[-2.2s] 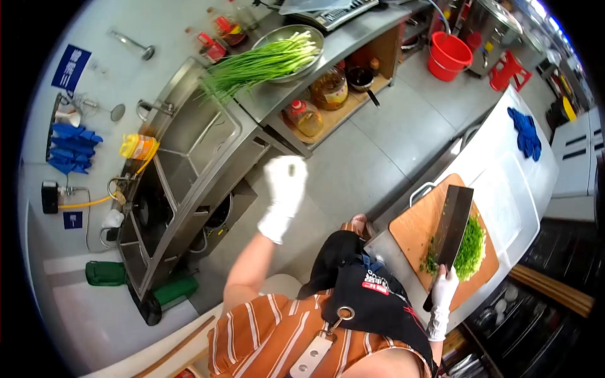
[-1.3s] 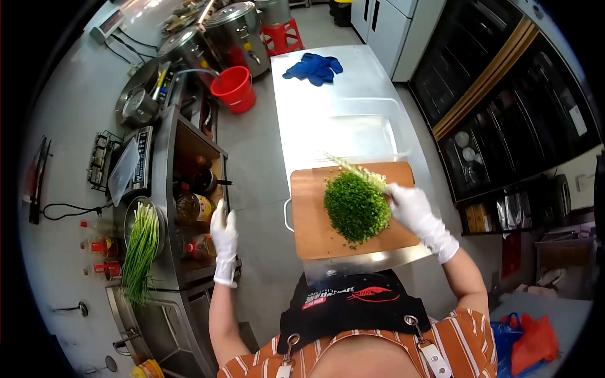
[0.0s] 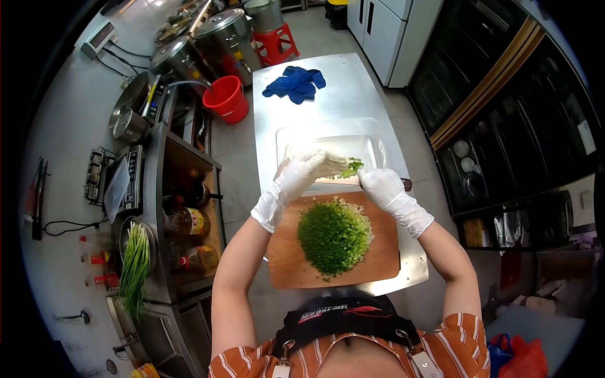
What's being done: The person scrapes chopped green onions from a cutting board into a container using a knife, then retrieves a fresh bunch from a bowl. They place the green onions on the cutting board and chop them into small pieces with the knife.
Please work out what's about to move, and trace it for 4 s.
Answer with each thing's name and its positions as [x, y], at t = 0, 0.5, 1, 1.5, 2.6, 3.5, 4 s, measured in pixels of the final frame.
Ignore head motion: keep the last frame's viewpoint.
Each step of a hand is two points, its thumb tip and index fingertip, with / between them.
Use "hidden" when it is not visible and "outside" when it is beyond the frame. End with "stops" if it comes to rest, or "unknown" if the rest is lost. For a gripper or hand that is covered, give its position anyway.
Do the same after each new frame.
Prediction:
cleaver with wooden handle: [340, 176] [325, 171] [343, 172] [346, 174] [342, 142] [394, 240] [387, 255]
left hand: [324, 150]/[340, 159] [362, 157]/[371, 158] [341, 134]/[354, 132] [330, 147]/[326, 126] [358, 176]/[352, 153] [328, 290]/[316, 254] [348, 271]/[333, 235]
right hand: [366, 179]/[368, 179] [368, 175]/[370, 176] [381, 174]/[383, 174] [389, 174]/[391, 175] [357, 165]/[353, 174] [401, 270]/[393, 277] [391, 282]/[383, 291]

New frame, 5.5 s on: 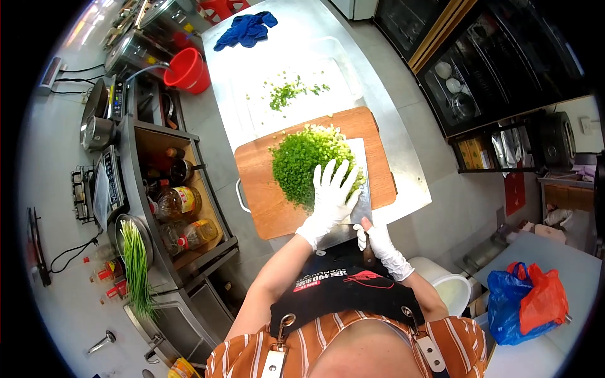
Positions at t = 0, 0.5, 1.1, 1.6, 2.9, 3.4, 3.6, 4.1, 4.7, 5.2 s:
cleaver with wooden handle: [360, 186] [366, 176] [313, 80] [314, 81] [334, 85] [367, 179] [359, 200] [329, 200] [331, 201] [333, 202]
pile of chopped green onions: [315, 165] [317, 163] [303, 164] [303, 164] [303, 164] [303, 164] [303, 164] [306, 166] [302, 164] [315, 170]
left hand: [356, 192]/[357, 169] [362, 183]/[363, 157] [307, 77]/[302, 60] [314, 75]/[318, 62] [272, 87]/[271, 72] [263, 157]/[265, 144] [267, 162]/[270, 147] [300, 180]/[286, 154] [308, 182]/[289, 157] [322, 194]/[304, 167]
right hand: [363, 218]/[358, 228] [369, 211]/[362, 224] [314, 97]/[309, 106] [316, 94]/[312, 97] [351, 118]/[345, 123] [371, 220]/[364, 224] [357, 238]/[350, 240] [315, 231]/[309, 233] unknown

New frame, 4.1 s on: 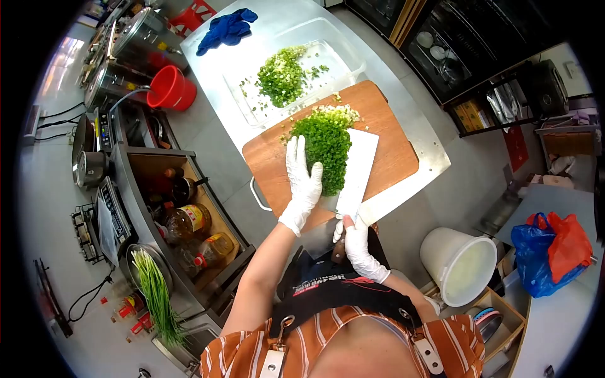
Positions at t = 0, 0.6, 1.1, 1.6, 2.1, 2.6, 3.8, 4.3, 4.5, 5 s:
cleaver with wooden handle: [354, 180] [357, 180] [359, 181] [356, 134] [317, 56] [317, 56] [388, 96] [388, 133] [375, 136] [360, 143]
pile of chopped green onions: [323, 148] [320, 147] [335, 151] [337, 117] [305, 64] [283, 64] [287, 75] stops
left hand: [323, 162]/[302, 138] [330, 164]/[306, 141] [349, 172]/[326, 146] [344, 120]/[315, 90] [285, 37]/[277, 32] [312, 54]/[317, 47] [280, 109]/[282, 98] [287, 135]/[286, 123] [299, 128]/[295, 114] [326, 126]/[323, 101]

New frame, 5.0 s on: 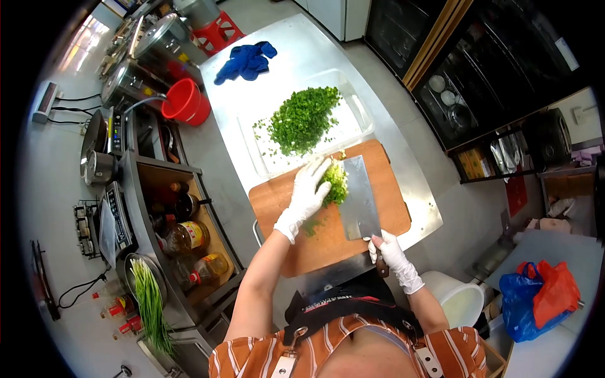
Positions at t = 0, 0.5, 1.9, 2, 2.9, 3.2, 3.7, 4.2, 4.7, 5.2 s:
cleaver with wooden handle: [358, 202] [347, 210] [297, 132] [296, 127] [365, 155] [380, 186] [364, 187] [363, 205] [342, 142] [395, 189]
left hand: [329, 185]/[329, 161] [343, 198]/[334, 174] [294, 105]/[293, 99] [287, 100]/[288, 95] [294, 156]/[297, 147] [322, 181]/[322, 165] [334, 170]/[330, 152] [344, 187]/[340, 168] [303, 106]/[304, 101] [284, 199]/[283, 187]
right hand: [373, 237]/[367, 240] [355, 248]/[349, 249] [308, 153]/[307, 159] [311, 153]/[307, 158] [389, 199]/[381, 203] [397, 222]/[392, 226] [384, 219]/[380, 223] [381, 239]/[380, 245] [370, 185]/[362, 190] [411, 225]/[406, 228]

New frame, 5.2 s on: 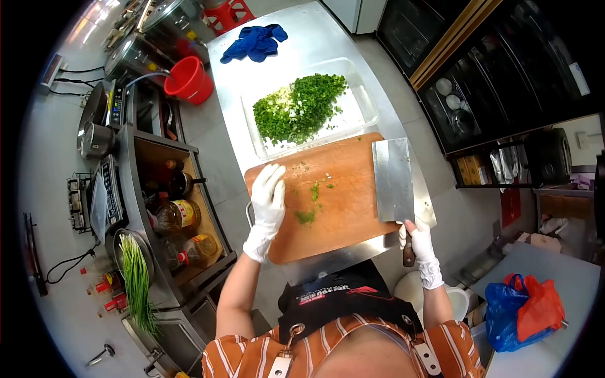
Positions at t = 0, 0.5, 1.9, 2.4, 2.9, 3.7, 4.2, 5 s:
cleaver with wooden handle: [393, 184] [362, 185] [319, 214] [320, 203] [324, 104] [324, 105] [290, 104] [316, 105]
left hand: [281, 182]/[281, 170] [279, 204]/[275, 187] [301, 210]/[283, 190] [314, 188]/[294, 165] [304, 93]/[304, 87] [293, 93]/[301, 66] [254, 80]/[279, 74] [275, 94]/[272, 82]
right hand: [406, 222]/[401, 224] [384, 218]/[380, 222] [340, 244]/[338, 248] [338, 242]/[334, 248] [340, 141]/[333, 149] [344, 144]/[339, 152] [328, 151]/[321, 157] [340, 140]/[338, 148]

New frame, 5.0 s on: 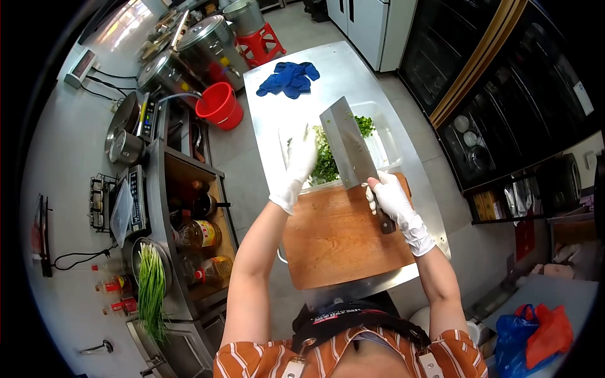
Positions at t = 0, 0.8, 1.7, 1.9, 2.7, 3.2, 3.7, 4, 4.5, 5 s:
cleaver with wooden handle: [349, 147] [380, 175] [372, 226] [376, 229] [378, 234] [375, 237] [321, 265] [309, 267] stops
wooden cutting board: [347, 232] [347, 232] [349, 233] [353, 237] [355, 243] stops
left hand: [313, 134]/[310, 123] [307, 148]/[310, 136] [274, 229]/[271, 223] [282, 242]/[282, 238] [338, 197]/[342, 191] [283, 231]/[271, 216] [150, 273]/[126, 268] [152, 271]/[133, 264] [151, 271]/[151, 269] [151, 272]/[149, 270]
right hand: [369, 179]/[367, 187] [408, 217]/[402, 220] [405, 249]/[404, 232] [410, 250]/[408, 233] [413, 256]/[412, 237] [412, 258]/[409, 241] [329, 284]/[324, 272] [271, 301]/[262, 294] [271, 305]/[265, 297] [262, 306]/[255, 302]

